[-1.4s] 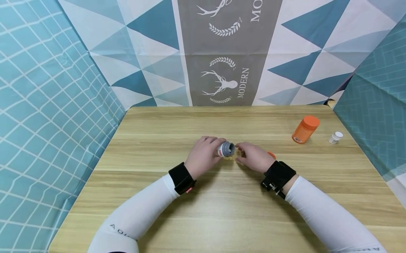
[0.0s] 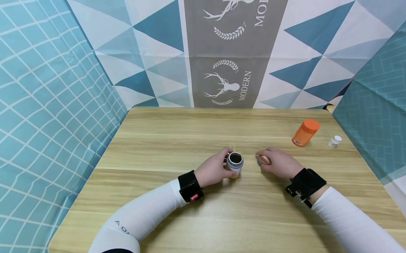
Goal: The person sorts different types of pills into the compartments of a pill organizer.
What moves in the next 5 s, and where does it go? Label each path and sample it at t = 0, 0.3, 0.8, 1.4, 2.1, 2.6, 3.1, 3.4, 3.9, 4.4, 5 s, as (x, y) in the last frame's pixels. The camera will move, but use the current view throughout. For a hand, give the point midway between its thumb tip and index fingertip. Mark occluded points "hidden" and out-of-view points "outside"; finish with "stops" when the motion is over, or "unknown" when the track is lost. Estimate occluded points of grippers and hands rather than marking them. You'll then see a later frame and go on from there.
gray bottle cap: (262, 160) (257, 149) (238, 153) (236, 158) stops
right hand: (257, 161) (249, 150) (238, 159) (230, 161) (231, 158) (230, 159) (229, 159) (229, 159) (229, 158) (231, 160) (231, 161)

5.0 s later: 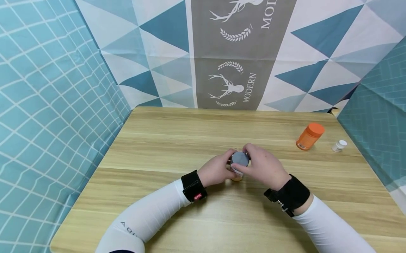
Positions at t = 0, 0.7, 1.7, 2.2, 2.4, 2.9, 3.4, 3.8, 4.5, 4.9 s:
white pill bottle with yellow label and gray neck: (237, 173) (238, 172) (239, 171) (240, 173) (240, 174) (240, 174) (241, 173) (240, 174) (240, 174) (267, 171)
gray bottle cap: (240, 160) (241, 160) (241, 161) (243, 161) (241, 160) (243, 163) (243, 161) (242, 163) (242, 164) (274, 161)
right hand: (235, 163) (233, 161) (236, 156) (234, 163) (236, 162) (235, 163) (235, 162) (234, 163) (233, 163) (265, 160)

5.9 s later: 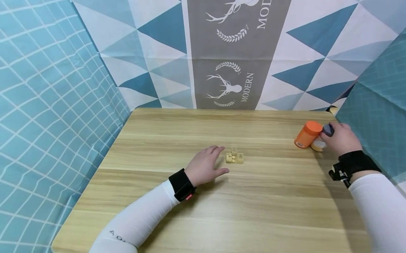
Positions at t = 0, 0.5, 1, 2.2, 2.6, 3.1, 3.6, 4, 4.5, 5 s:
right hand: (326, 128) (341, 125) (246, 147) (231, 160) (230, 161) (236, 161) (237, 159) (239, 150) (239, 154) (252, 147)

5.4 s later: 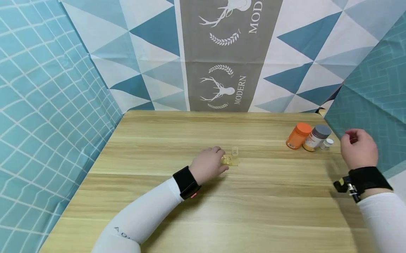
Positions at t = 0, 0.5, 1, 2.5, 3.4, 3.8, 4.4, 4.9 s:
small white pill bottle: (326, 145) (328, 142) hidden (227, 164) stops
small white bottle cap: (329, 141) hidden hidden (230, 160) (230, 161) (231, 162) (231, 162) (249, 150)
left hand: (222, 162) (212, 162) (212, 162) (227, 168) stops
right hand: (344, 134) (327, 140) unknown

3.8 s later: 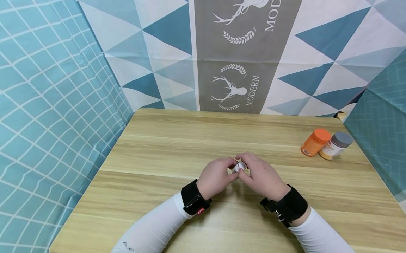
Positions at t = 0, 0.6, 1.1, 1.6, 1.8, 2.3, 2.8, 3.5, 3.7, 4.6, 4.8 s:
small white pill bottle: (239, 169) (238, 169) (238, 168) (239, 168) (239, 167) (239, 166) (237, 164) (240, 161) (249, 155) (252, 162) (252, 162)
small white bottle cap: (242, 166) (242, 166) (262, 154) (262, 166) (262, 169) (263, 167) hidden hidden hidden hidden hidden
left hand: (237, 173) (236, 174) (238, 172) (239, 173) (239, 173) (239, 170) (238, 169) (237, 164) stops
right hand: (234, 165) (234, 168) (257, 156) (261, 168) (261, 171) (260, 170) (247, 158) (237, 160) (244, 155) (245, 164) (245, 164)

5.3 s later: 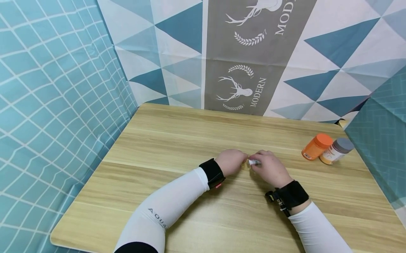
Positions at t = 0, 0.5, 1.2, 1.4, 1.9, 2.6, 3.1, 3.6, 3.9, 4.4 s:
small white pill bottle: (254, 162) (253, 163) (254, 162) (255, 162) (251, 158) (248, 153) (246, 153) (246, 154) (247, 154) (249, 156)
small white bottle cap: hidden hidden hidden hidden hidden (267, 169) (266, 167) (266, 165) (262, 155) (258, 151)
left hand: (239, 163) (239, 163) (238, 166) (241, 167) (247, 161) (248, 156) (246, 155) (247, 156) (247, 156) (250, 159)
right hand: (247, 163) (247, 164) (249, 163) (249, 162) (247, 158) (253, 150) (263, 165) (262, 167) (257, 156) (254, 153)

